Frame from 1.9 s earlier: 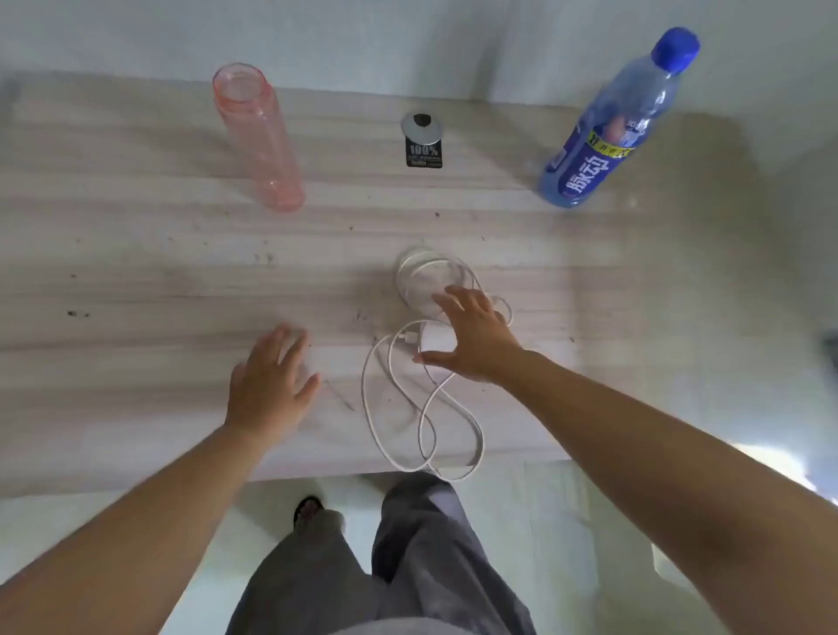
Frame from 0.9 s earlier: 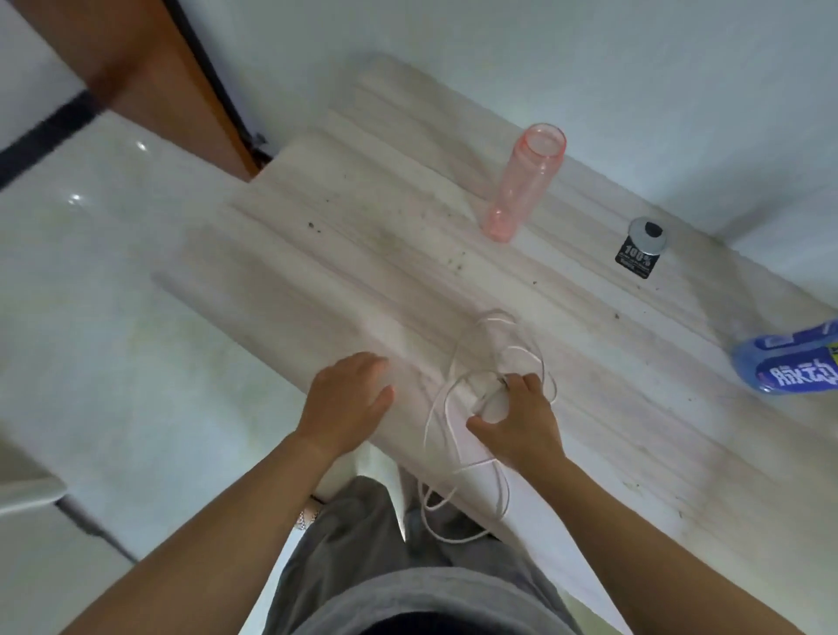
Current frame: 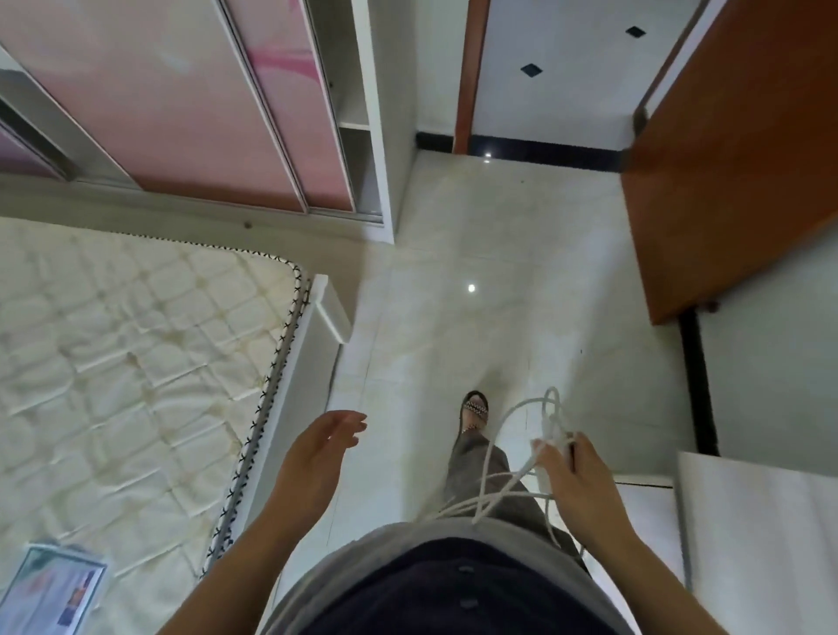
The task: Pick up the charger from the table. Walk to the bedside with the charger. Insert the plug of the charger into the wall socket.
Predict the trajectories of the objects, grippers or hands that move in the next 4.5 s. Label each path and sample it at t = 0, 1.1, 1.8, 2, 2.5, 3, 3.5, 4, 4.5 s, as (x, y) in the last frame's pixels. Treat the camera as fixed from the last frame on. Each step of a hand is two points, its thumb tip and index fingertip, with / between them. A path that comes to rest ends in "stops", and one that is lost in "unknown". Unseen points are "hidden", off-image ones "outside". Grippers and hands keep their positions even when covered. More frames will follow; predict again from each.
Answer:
white charger with cable: (550, 456) (273, 29) outside outside outside outside outside outside outside
left hand: (354, 419)/(371, 420) (163, 57)/(178, 58) outside outside outside outside outside outside outside
right hand: (534, 441)/(547, 461) (263, 29)/(273, 35) outside outside outside outside outside outside outside

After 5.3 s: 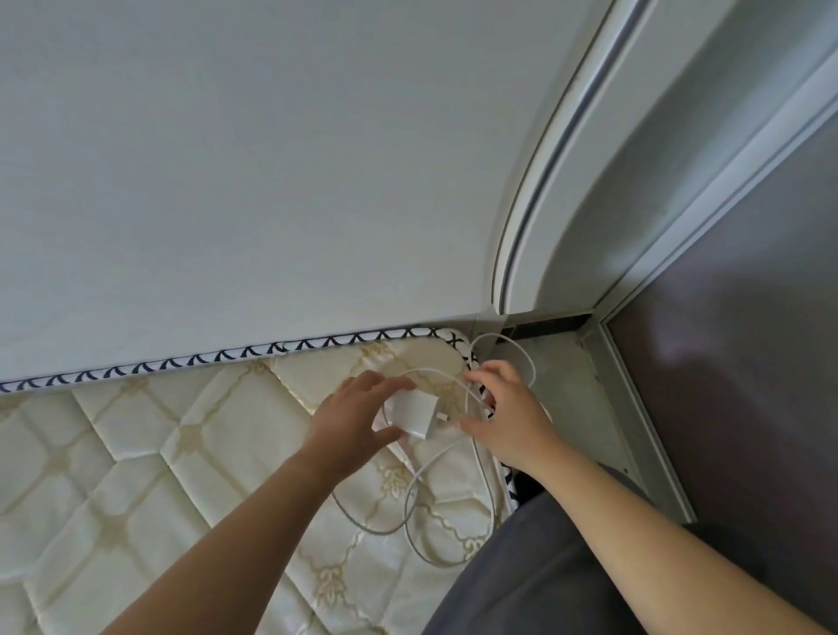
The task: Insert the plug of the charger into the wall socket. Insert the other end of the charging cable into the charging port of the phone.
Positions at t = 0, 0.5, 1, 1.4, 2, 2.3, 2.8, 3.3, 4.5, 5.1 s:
white charger with cable: (414, 412) (330, 347) (472, 375) (607, 298) (712, 273) (735, 185) (674, 108) (667, 99) (600, 248) (633, 193)
left hand: (404, 432)/(411, 378) (333, 369)/(333, 347) (486, 412)/(467, 364) (463, 348)/(474, 356) (455, 301)/(475, 330) (510, 272)/(509, 327) (544, 227)/(572, 243) (531, 232)/(538, 262) (506, 247)/(545, 253) (685, 267)/(653, 271)
right hand: (453, 416)/(460, 368) (407, 432)/(405, 397) (470, 363)/(465, 374) (608, 293)/(605, 282) (681, 268)/(684, 263) (696, 185)/(705, 176) (636, 129)/(636, 137) (633, 112)/(640, 126) (558, 360)/(531, 334) (643, 287)/(650, 273)

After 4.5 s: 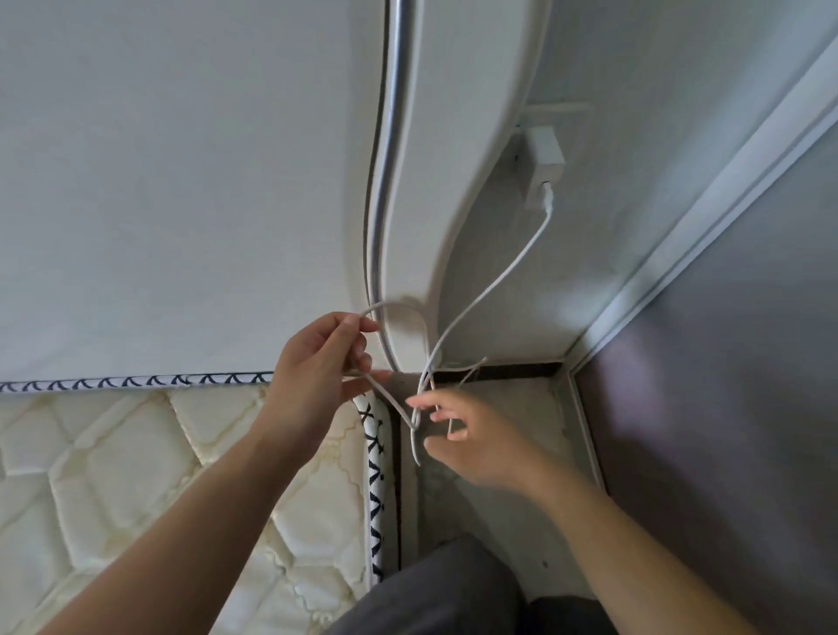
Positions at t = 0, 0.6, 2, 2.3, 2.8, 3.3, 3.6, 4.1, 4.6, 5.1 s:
white charger with cable: (452, 327) (404, 295) outside outside outside outside outside outside outside outside
left hand: (353, 317)/(382, 330) (390, 401)/(418, 383) outside outside outside outside outside outside outside outside
right hand: (419, 437)/(397, 404) (403, 400)/(398, 390) outside outside outside outside outside outside outside outside

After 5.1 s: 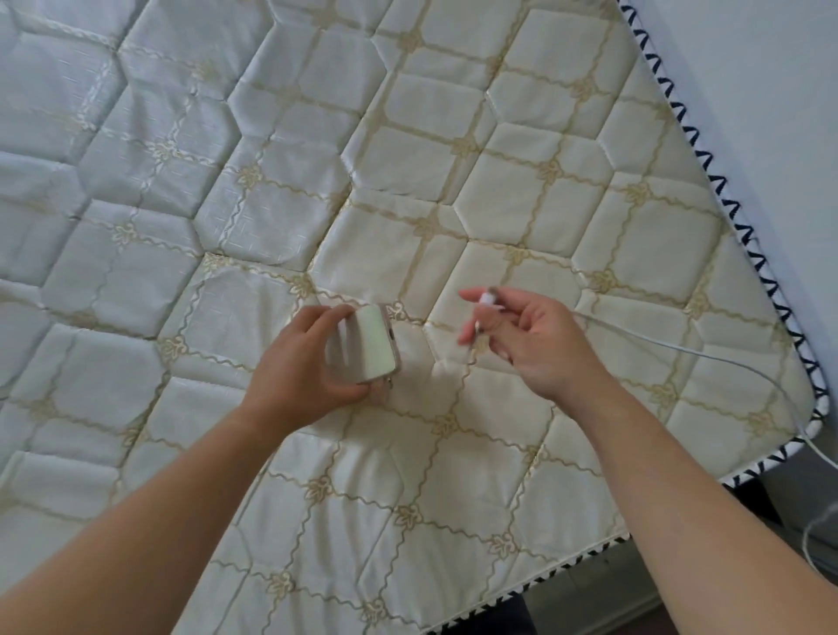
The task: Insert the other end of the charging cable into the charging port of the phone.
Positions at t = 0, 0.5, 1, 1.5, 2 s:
white charger with cable: (642, 336) (673, 361) (711, 362) (732, 361) (701, 406)
pale green smartphone: (351, 346) (368, 384) (392, 386) (458, 361) (523, 300)
left hand: (370, 390)/(351, 307) (403, 443)/(381, 335) (420, 439)/(408, 338) (466, 406)/(467, 312) (470, 358)/(459, 334)
right hand: (472, 304)/(459, 300) (435, 371)/(439, 385) (457, 373)/(467, 390) (498, 382)/(486, 335) (502, 367)/(487, 402)

